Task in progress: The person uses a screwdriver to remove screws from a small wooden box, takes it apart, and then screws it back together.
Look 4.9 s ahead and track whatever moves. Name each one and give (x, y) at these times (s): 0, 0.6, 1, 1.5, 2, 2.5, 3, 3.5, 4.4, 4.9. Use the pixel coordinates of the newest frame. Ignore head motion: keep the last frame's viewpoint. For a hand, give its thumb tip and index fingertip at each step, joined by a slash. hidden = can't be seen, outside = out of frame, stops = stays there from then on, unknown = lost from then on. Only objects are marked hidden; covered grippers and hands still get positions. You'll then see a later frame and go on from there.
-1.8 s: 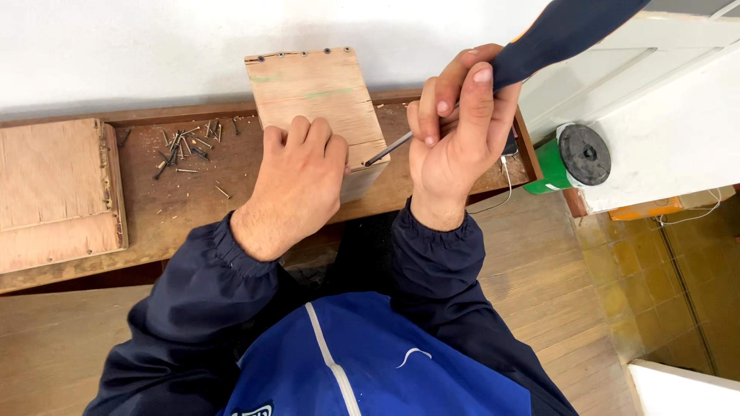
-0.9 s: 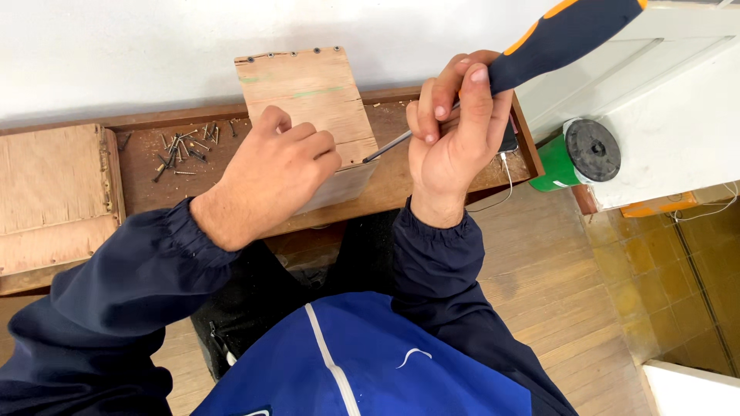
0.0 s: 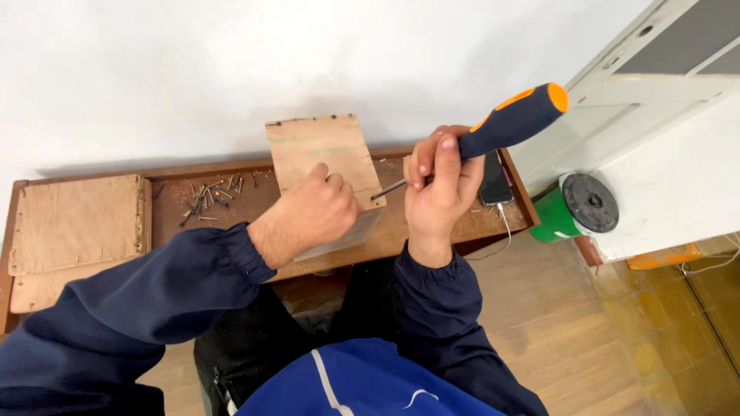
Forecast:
navy and orange screwdriver: (475, 142) (451, 130) (447, 128) (445, 127) (399, 124) (378, 128) (379, 136) (356, 137) (349, 137) (344, 131)
small dark screw: hidden hidden hidden (320, 214) (320, 214) (329, 208) (331, 207) (331, 204) hidden hidden
left hand: (349, 207)/(338, 208) (357, 203)/(343, 201) (363, 190)/(339, 188) (208, 193)/(203, 202) (281, 194)/(286, 182) (332, 208)/(333, 203) (332, 210)/(333, 205) (340, 204)/(340, 204) (338, 206)/(337, 208) (334, 203)/(336, 211)
right hand: (451, 137)/(445, 131) (429, 125)/(421, 121) (427, 127)/(417, 121) (444, 138)/(428, 102) (388, 138)/(375, 99) (350, 140)/(347, 122) (362, 154)/(389, 122) (367, 157)/(365, 130) (366, 135)/(338, 111) (345, 151)/(357, 108)

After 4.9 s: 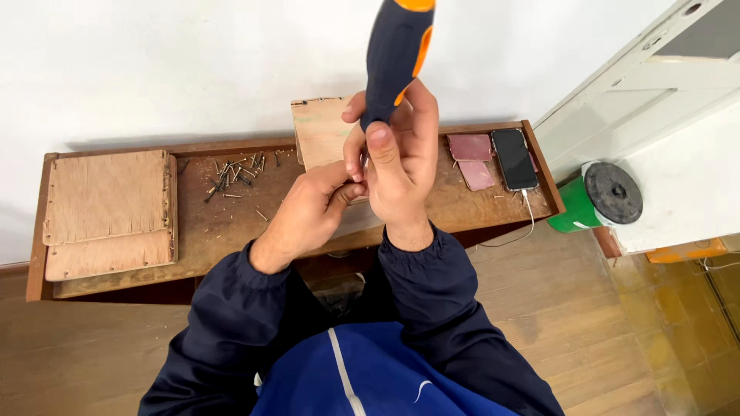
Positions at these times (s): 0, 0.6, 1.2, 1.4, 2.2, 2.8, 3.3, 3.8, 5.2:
navy and orange screwdriver: (380, 106) (376, 111) (403, 109) (415, 108) (394, 112) (365, 113) (361, 115) (353, 128) (424, 128)
left hand: (361, 184)/(363, 192) (369, 200)/(346, 191) (357, 198)/(361, 195) (373, 213)/(356, 178) (241, 179)/(244, 185) (314, 225)/(293, 183) (320, 219)/(315, 197) (320, 219)/(312, 197) (330, 211)/(326, 207)
right hand: (381, 128)/(395, 82) (383, 141)/(384, 84) (393, 134)/(390, 86) (413, 126)/(400, 81) (390, 133)/(377, 94) (360, 131)/(349, 96) (364, 131)/(341, 89) (371, 136)/(350, 97) (441, 139)/(434, 98)

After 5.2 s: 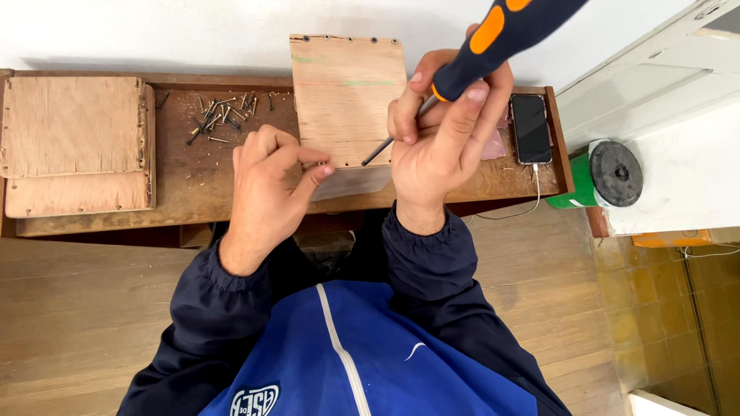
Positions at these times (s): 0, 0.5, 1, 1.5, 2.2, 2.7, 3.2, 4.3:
navy and orange screwdriver: (458, 74) (454, 62) (490, 79) (476, 143) (466, 162) (461, 161) (469, 159) (547, 108)
joined plywood box panels: (350, 102) (350, 102) (350, 102) (350, 102) (372, 133) (376, 141) (380, 147) (347, 127)
single plywood panel: (353, 183) (353, 183) (355, 181) (356, 180) (94, 154) (60, 115) hidden (93, 119)
left hand: (330, 165)/(325, 160) (270, 118)/(261, 119) (329, 181)/(320, 159) (323, 169)/(322, 157) outside outside unknown
right hand: (478, 90)/(476, 34) (470, 81)/(448, 26) (474, 103)/(481, 51) (455, 130)/(440, 104) (428, 158)/(430, 131) (429, 153)/(428, 137) (441, 154)/(438, 139) (558, 109)/(566, 90)

